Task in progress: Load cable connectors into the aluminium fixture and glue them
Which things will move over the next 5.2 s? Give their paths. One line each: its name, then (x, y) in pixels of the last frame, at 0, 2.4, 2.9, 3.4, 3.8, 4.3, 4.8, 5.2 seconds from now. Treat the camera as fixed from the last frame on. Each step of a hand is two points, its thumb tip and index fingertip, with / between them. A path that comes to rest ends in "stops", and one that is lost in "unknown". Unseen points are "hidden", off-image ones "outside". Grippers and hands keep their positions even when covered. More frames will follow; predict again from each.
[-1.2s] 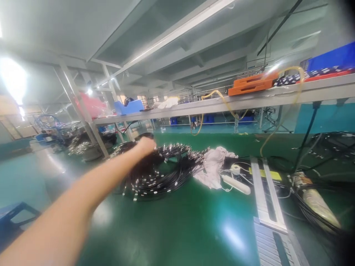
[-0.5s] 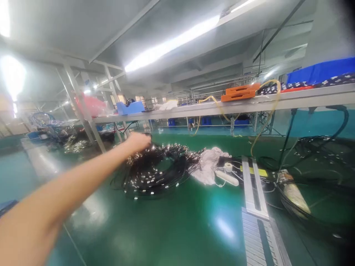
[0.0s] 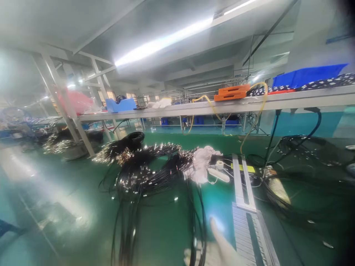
bundle of black cables with connectors: (191, 214) (211, 207) (204, 197) (197, 198) (191, 198) (184, 199) (197, 199) (195, 194)
left hand: (165, 239)/(168, 230) (214, 219)/(213, 207) (221, 225)/(221, 214) unknown

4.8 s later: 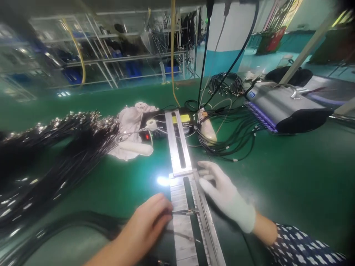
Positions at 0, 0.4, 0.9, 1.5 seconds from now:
bundle of black cables with connectors: (94, 222) (89, 213) stops
left hand: (167, 212)/(170, 216) (191, 222)/(192, 222) (142, 205)/(143, 198) (165, 189)/(176, 185)
right hand: (201, 178)/(199, 165) (202, 179)/(196, 171) stops

